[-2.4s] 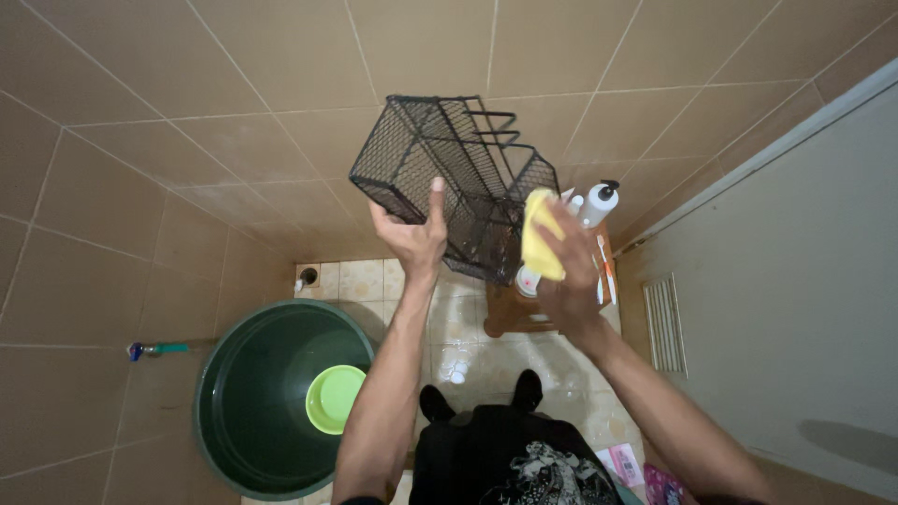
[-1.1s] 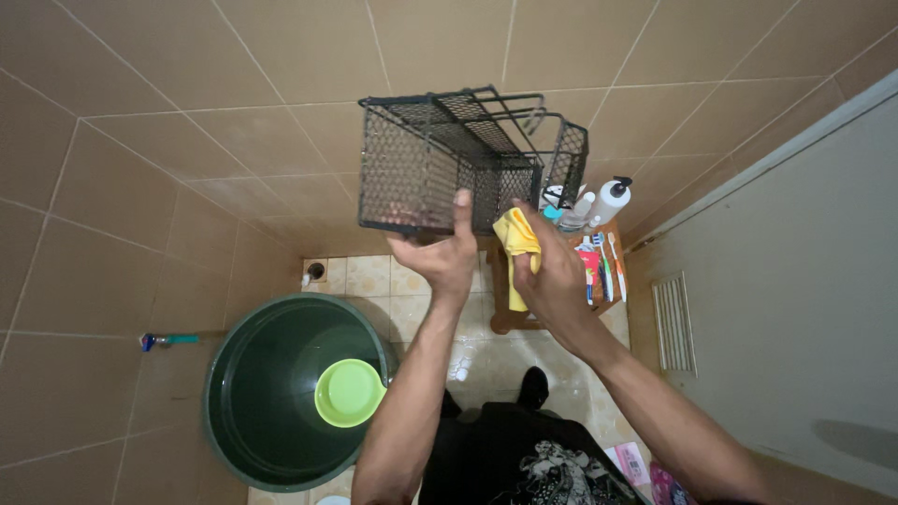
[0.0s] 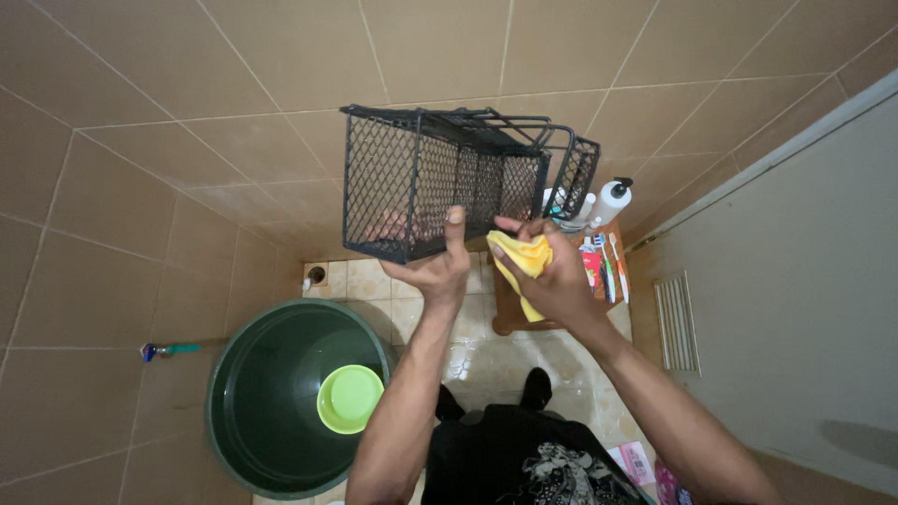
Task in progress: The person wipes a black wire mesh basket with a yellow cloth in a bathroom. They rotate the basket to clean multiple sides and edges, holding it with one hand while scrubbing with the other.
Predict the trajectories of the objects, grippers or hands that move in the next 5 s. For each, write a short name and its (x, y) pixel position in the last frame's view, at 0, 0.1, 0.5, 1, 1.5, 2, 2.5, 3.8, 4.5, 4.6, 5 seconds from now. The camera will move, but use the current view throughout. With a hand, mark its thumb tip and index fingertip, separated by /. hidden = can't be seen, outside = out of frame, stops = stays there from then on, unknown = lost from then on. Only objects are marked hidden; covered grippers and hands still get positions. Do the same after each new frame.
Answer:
black wire mesh basket: (460, 180) (458, 179) (460, 178) (461, 178) (460, 176) (470, 181) (477, 178) (461, 170) (448, 170) (436, 168) (421, 173)
yellow cloth: (522, 264) (523, 261) (521, 264) (522, 262) (536, 248) (531, 245) (524, 252) (527, 259) (552, 254) (557, 252) (547, 267)
left hand: (457, 220)/(375, 236) (453, 218)/(377, 231) (451, 215)/(388, 210) (452, 215)/(384, 215) (448, 214)/(379, 218) (471, 217)/(389, 229) (477, 220)/(412, 209) (460, 215)/(394, 203) (445, 214)/(380, 201) (425, 200)/(366, 194) (365, 185)/(343, 179)
right hand: (498, 253)/(518, 242) (499, 249)/(519, 239) (498, 253)/(520, 243) (502, 251)/(525, 238) (525, 250)/(539, 229) (521, 237)/(540, 228) (535, 267)/(534, 239) (525, 262)/(532, 247) (543, 241)/(548, 232) (556, 240)/(559, 230) (541, 269)/(541, 245)

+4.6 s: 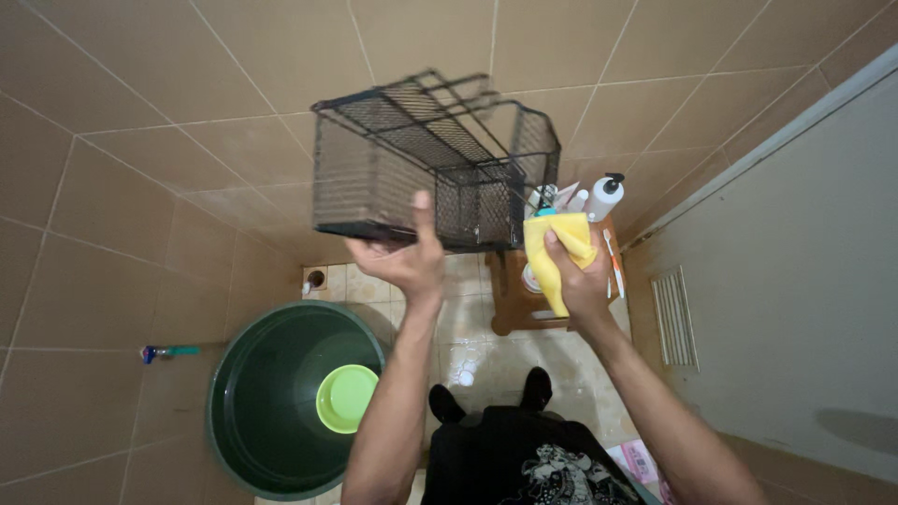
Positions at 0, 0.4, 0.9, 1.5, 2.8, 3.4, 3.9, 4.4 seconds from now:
black wire mesh basket: (429, 167) (414, 172) (423, 172) (430, 171) (418, 170) (415, 175) (419, 186) (420, 192)
yellow cloth: (554, 250) (543, 264) (578, 231) (558, 213) (542, 246) (552, 246) (554, 239) (537, 272)
left hand: (418, 200)/(360, 194) (358, 185)/(336, 180) (333, 198)/(340, 180) (345, 196)/(361, 185) (337, 191)/(348, 199) (338, 203)/(340, 199) (334, 210)/(341, 204) (337, 211)/(346, 206)
right hand: (552, 238)/(555, 227) (537, 267)/(536, 242) (582, 244)/(565, 218) (570, 243)/(544, 204) (539, 295)/(519, 263) (543, 294)/(532, 254) (559, 267)/(542, 246) (547, 283)/(524, 268)

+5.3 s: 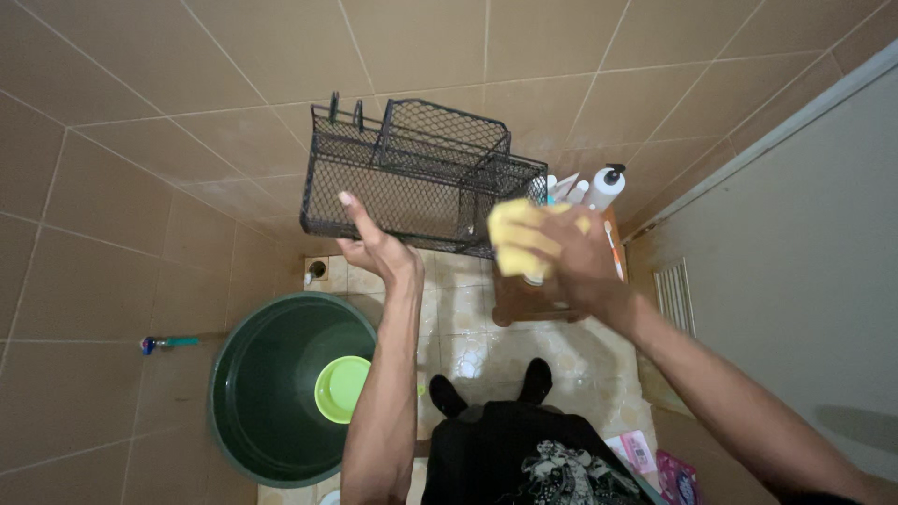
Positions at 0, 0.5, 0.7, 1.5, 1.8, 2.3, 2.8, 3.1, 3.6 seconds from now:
black wire mesh basket: (418, 181) (418, 186) (416, 188) (438, 185) (451, 198) (454, 204) (452, 184) (448, 175) (443, 171)
yellow cloth: (522, 238) (555, 204) (568, 204) (573, 201) (581, 201) (588, 207) (551, 228) (540, 220) (547, 185)
left hand: (344, 201)/(348, 194) (336, 205)/(345, 196) (333, 209)/(339, 200) (356, 200)/(380, 201) (372, 206)/(397, 201) (398, 202)/(407, 195) (396, 198)/(409, 178) (388, 197)/(403, 178) (385, 187)/(398, 169)
right hand: (537, 267)/(506, 238) (581, 243)/(544, 208) (586, 234)/(550, 200) (577, 215)/(568, 171) (578, 203)/(581, 168) (595, 217)/(586, 174) (565, 261)/(532, 227) (571, 248)/(537, 219) (574, 221)/(532, 187)

